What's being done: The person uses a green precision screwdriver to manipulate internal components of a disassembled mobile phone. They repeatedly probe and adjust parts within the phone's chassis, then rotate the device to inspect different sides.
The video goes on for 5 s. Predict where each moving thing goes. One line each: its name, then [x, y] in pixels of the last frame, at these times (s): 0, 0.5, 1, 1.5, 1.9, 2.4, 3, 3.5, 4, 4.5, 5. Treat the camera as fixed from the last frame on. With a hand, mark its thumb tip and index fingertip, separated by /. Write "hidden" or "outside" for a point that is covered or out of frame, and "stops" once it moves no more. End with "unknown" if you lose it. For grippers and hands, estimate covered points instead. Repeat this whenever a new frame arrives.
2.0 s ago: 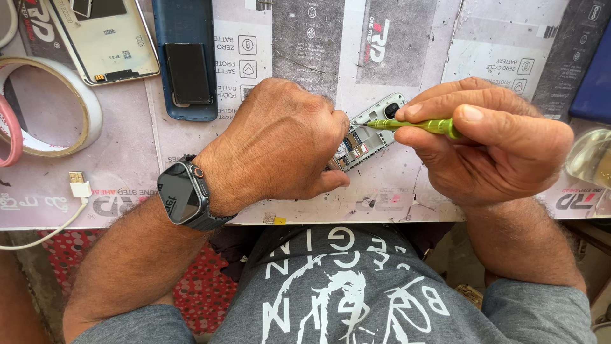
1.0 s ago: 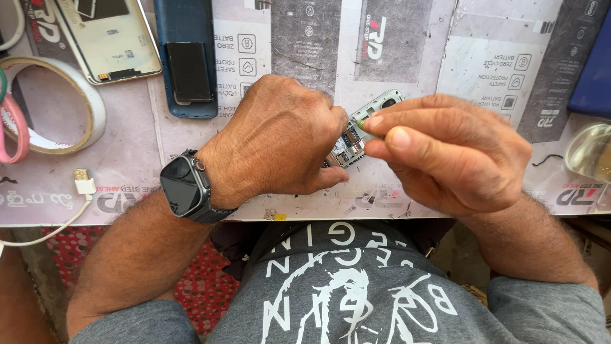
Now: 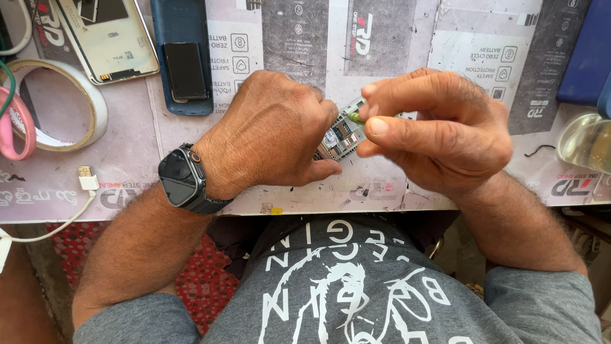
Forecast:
green precision screwdriver: [356, 117] [355, 114] [355, 112] [355, 109] [357, 114] hidden hidden hidden [359, 108] [361, 110] [379, 95]
opened grey mobile phone: [346, 132] [343, 132] [341, 129] [338, 127] [338, 126] [333, 129] [343, 117] [337, 118] [340, 114] [342, 112] [347, 113]
left hand: [332, 172]/[309, 127] [329, 170]/[303, 129] [332, 165]/[308, 124] [328, 164]/[304, 119] [330, 163]/[307, 120] [332, 158]/[314, 121] [338, 148]/[318, 112] [335, 148]/[305, 110] [333, 146]/[303, 105] stops
right hand: [361, 151]/[368, 126] [368, 135]/[363, 119] [365, 128]/[373, 107] [364, 135]/[374, 105] [367, 141]/[374, 120] [363, 128]/[355, 128] [370, 120]/[360, 107] [367, 126]/[364, 112] [358, 111]/[369, 90] [363, 114]/[370, 93] [376, 106]/[385, 80]

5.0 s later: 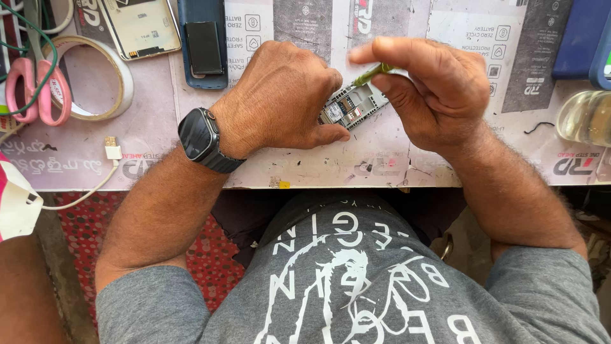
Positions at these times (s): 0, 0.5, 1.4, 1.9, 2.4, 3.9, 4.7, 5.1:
green precision screwdriver: [374, 73] [387, 71] [412, 117] [399, 118] [394, 121] [413, 100] [408, 99] [400, 105]
opened grey mobile phone: [350, 107] [354, 110] [348, 107] [351, 105] [349, 104] [355, 87] stops
left hand: [340, 139]/[314, 101] [337, 99]/[335, 80] [341, 141]/[335, 74] [338, 137]/[333, 87] [338, 135]/[329, 89] [346, 123]/[329, 76] stops
right hand: [373, 85]/[378, 57] [389, 80]/[403, 41] [406, 125]/[435, 91] [388, 125]/[423, 97] [385, 129]/[416, 106] [408, 111]/[457, 84] [405, 110]/[449, 80] [400, 118]/[429, 92]

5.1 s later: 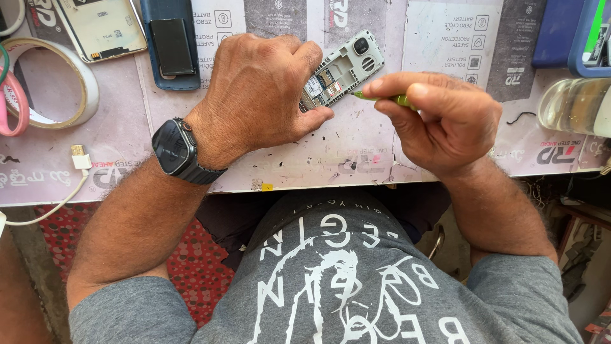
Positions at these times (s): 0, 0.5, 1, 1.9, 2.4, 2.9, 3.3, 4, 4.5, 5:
green precision screwdriver: [384, 97] [359, 95] [363, 93] [364, 85] stops
opened grey mobile phone: [336, 76] [336, 77] [334, 65] [337, 59] [326, 67] [327, 67] [329, 67] [327, 59] [327, 60] [331, 57]
left hand: [328, 116]/[306, 66] [328, 112]/[306, 68] [326, 98]/[304, 60] [326, 97]/[306, 59] [322, 103]/[297, 66] [322, 104]/[298, 64] [323, 106]/[298, 67] [324, 96]/[301, 57] [320, 100]/[296, 61] [321, 96]/[299, 54]
right hand: [385, 111]/[415, 84] [362, 110]/[368, 95] [360, 107]/[370, 89] [374, 93]/[375, 81] [364, 96]/[371, 79] [367, 102]/[369, 75] [378, 90]/[379, 75] [369, 98]/[368, 88] [366, 89]/[366, 69] [369, 90]/[370, 77]

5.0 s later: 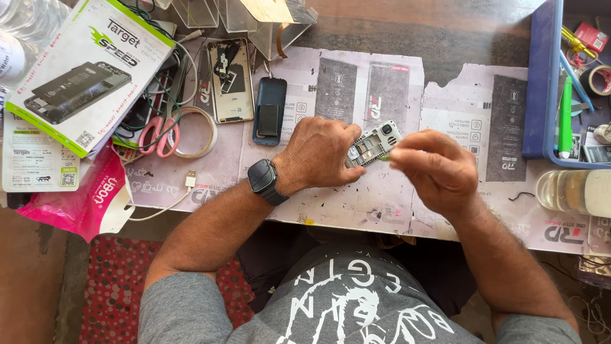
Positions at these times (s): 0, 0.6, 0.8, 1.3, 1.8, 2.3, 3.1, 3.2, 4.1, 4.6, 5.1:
green precision screwdriver: [386, 159] [385, 158] [386, 157] [388, 158] [408, 155] [427, 155] [426, 141] [414, 134] [399, 129] [424, 141] [435, 139]
left hand: [360, 170]/[348, 143] [362, 174]/[347, 146] [364, 176]/[350, 147] [365, 174]/[350, 145] [366, 181]/[349, 146] [391, 169]/[380, 160] [365, 183]/[353, 133] [367, 182]/[356, 132] [363, 147]/[362, 121] [368, 162]/[361, 124] [346, 157]/[380, 142]
right hand: [393, 164]/[392, 154] [386, 166]/[389, 152] [390, 165]/[393, 154] [389, 167]/[393, 151] [406, 160]/[417, 141] [425, 162]/[446, 138] [425, 144]/[448, 119] [413, 139]/[436, 115] [396, 132]/[412, 110] [420, 147]/[445, 124] [431, 141]/[456, 118]

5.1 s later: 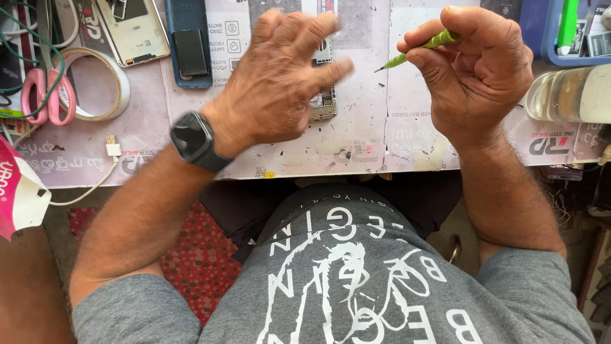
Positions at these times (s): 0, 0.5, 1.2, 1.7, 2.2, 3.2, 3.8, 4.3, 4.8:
green precision screwdriver: [418, 51] [398, 62] [382, 68] [363, 68] [360, 68] [366, 66] [362, 60] [364, 63] [363, 66]
opened grey mobile phone: [322, 78] [312, 87] stops
left hand: [303, 88]/[346, 63] [310, 99]/[328, 71] [314, 102]/[333, 72] [315, 112]/[330, 75] stops
right hand: [413, 54]/[449, 14] [394, 68]/[436, 37] [380, 70]/[413, 46] [361, 75]/[374, 56] [365, 70]/[362, 49] [361, 72]/[368, 45] [362, 62]/[366, 42] [373, 64]/[373, 47] [368, 70]/[370, 57]

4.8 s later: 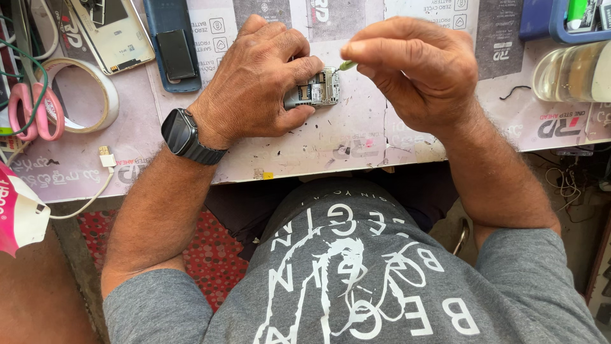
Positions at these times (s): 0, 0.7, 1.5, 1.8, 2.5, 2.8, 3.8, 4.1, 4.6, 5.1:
green precision screwdriver: [348, 65] [349, 64] [346, 64] [343, 67] [353, 58] [357, 53] [424, 33] [403, 52] [367, 74] [365, 75]
opened grey mobile phone: [303, 90] [302, 92] [301, 92] [301, 92] [302, 92] [302, 94] [297, 87] [295, 85] stops
left hand: [310, 109]/[319, 70] [310, 111]/[318, 72] [310, 112]/[317, 70] [310, 112]/[316, 71] [309, 114]/[317, 71] [308, 114]/[316, 73] [353, 70]/[366, 41] [307, 118]/[314, 64] [302, 99]/[301, 73] [304, 99]/[305, 68]
right hand: [354, 69]/[355, 55] [357, 60]/[355, 47] [358, 64]/[357, 49] [351, 75]/[351, 56] [354, 62]/[356, 37] [358, 52]/[359, 30] [434, 26]/outside [414, 43]/[448, 10] [373, 74]/[400, 53] [369, 75]/[396, 53]

